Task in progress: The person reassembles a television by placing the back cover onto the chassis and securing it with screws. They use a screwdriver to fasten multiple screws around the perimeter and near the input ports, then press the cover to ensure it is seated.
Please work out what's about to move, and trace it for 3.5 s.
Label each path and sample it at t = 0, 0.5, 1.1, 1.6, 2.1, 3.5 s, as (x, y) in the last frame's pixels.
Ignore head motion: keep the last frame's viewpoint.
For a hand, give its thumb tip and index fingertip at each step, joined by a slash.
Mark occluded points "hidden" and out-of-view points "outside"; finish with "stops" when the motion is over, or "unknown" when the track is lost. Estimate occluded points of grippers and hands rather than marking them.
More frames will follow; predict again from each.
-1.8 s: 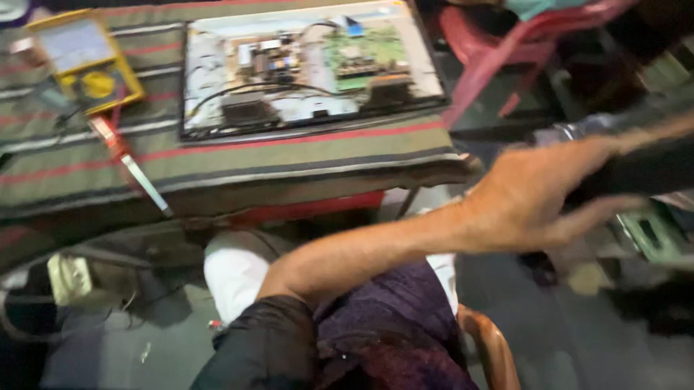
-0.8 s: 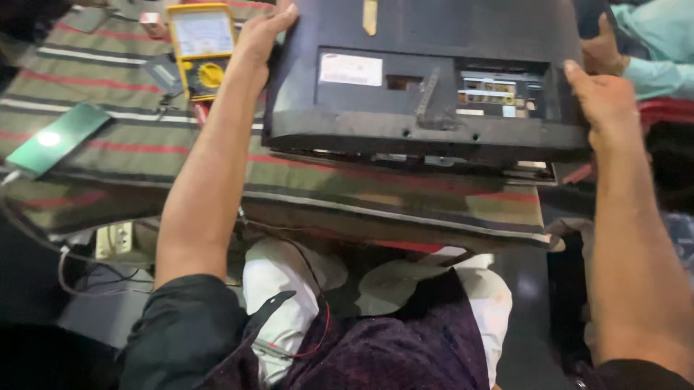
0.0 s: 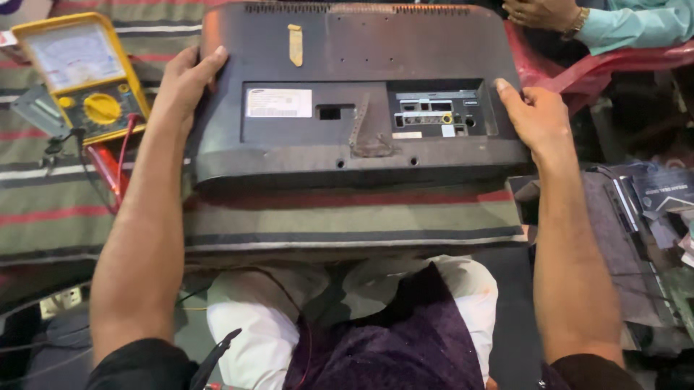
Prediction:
black TV back cover: (363, 87) (355, 89) (354, 87) (357, 83) (355, 87) (362, 101)
left hand: (221, 52)/(220, 64) (206, 54)/(189, 41) (208, 127)/(178, 104) (212, 143)/(184, 113) (217, 145)/(189, 118) (209, 137)/(180, 114)
right hand: (501, 85)/(511, 109) (494, 86)/(505, 99) (501, 98)/(503, 87) (503, 102)/(501, 90) (496, 102)/(495, 90) (501, 96)/(499, 91)

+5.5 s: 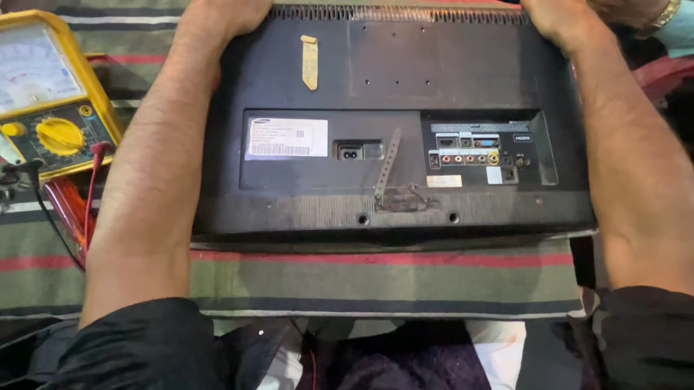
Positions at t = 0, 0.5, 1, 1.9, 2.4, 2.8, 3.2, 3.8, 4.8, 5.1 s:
black TV back cover: (396, 117) hidden hidden (408, 89) stops

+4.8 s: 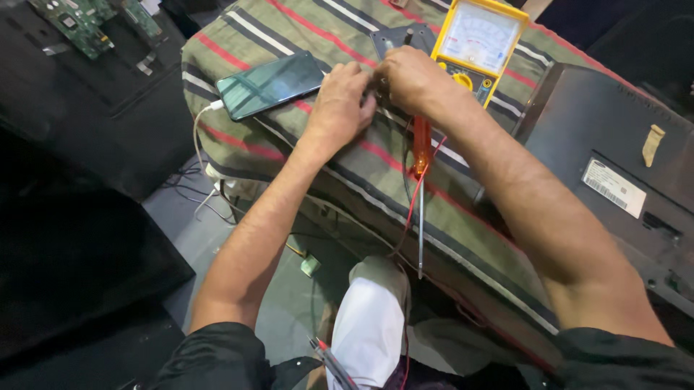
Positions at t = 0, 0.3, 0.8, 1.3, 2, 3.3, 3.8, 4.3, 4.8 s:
orange-handled screwdriver: (421, 175) (421, 175) (421, 175) (421, 175) (421, 175) (421, 175) (421, 175) (421, 177) (463, 251)
bunch of small dark screws: (372, 99) (372, 99) (372, 99) (372, 99) (372, 99) (377, 79) (369, 104) (386, 165) (422, 187)
left hand: (371, 96)/(369, 83) (356, 61)/(366, 46) (365, 49)/(377, 47) (357, 42)/(368, 57) (350, 46)/(364, 49) (371, 50)/(383, 58) (378, 83)/(389, 77) (403, 148)/(417, 151) (450, 156)/(452, 166)
right hand: (395, 87)/(379, 82) (394, 87)/(379, 82) (393, 56)/(383, 53) (397, 79)/(383, 74) (387, 88)/(377, 89) (402, 63)/(392, 44) (415, 196)/(432, 190) (420, 202)/(432, 194) (476, 270)/(464, 278)

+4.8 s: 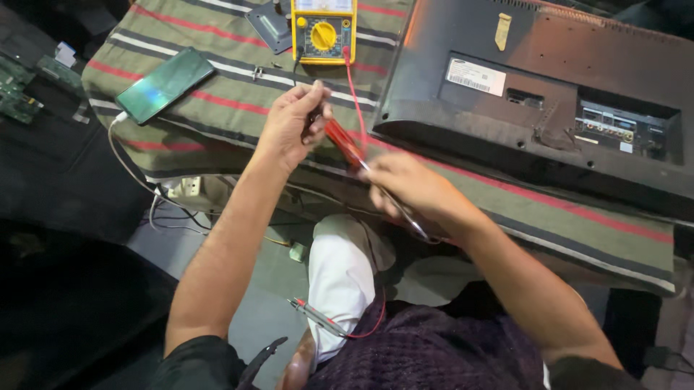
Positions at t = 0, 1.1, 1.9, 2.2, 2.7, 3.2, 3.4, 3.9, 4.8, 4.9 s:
orange-handled screwdriver: (360, 163) (386, 87) (352, 73) (357, 54) (357, 12) (345, 12) (338, 25) outside (443, 22) (443, 17)
bunch of small dark screws: (310, 121) hidden (301, 175) (313, 183) (332, 172) (342, 152) (344, 148) (364, 124) stops
red multimeter test lead: (357, 103) (357, 103) (376, 137) (371, 124) (349, 94) (322, 98) (321, 95) (307, 75) stops
left hand: (319, 86)/(326, 94) (339, 137)/(351, 147) (307, 139)/(321, 137) (328, 143)/(341, 137) (349, 135)/(357, 133) (355, 119)/(363, 115) (354, 117)/(363, 116) (368, 91)/(380, 97) (368, 94)/(383, 102) (369, 92)/(386, 101)
right hand: (370, 173)/(368, 185) (388, 116)/(393, 100) (358, 89)/(359, 77) (359, 74)/(360, 61) (346, 43)/(357, 38) (333, 43)/(346, 29) (332, 41)/(349, 32) outside/(433, 2) (412, 36)/(411, 39) (412, 33)/(409, 41)

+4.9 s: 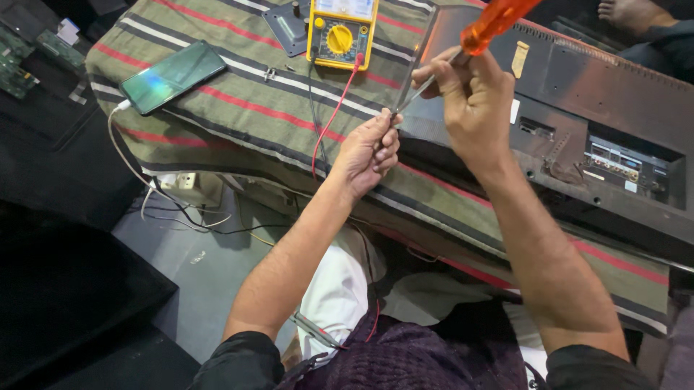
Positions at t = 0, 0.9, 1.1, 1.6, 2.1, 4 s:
orange-handled screwdriver: (471, 46) (431, 62) (434, 67) (432, 66) (441, 65) (442, 68)
bunch of small dark screws: (377, 147) hidden hidden (359, 134) (361, 137) hidden
left hand: (384, 110)/(400, 120) (354, 128)/(357, 103) (359, 128)/(360, 103) (354, 122)/(359, 99) (360, 115)/(368, 101) (359, 112)/(364, 91)
right hand: (440, 60)/(436, 67) (411, 80)/(413, 81) (409, 86)/(415, 86) (406, 94)/(400, 95) (407, 97)/(400, 99) (497, 26)/(501, 38)

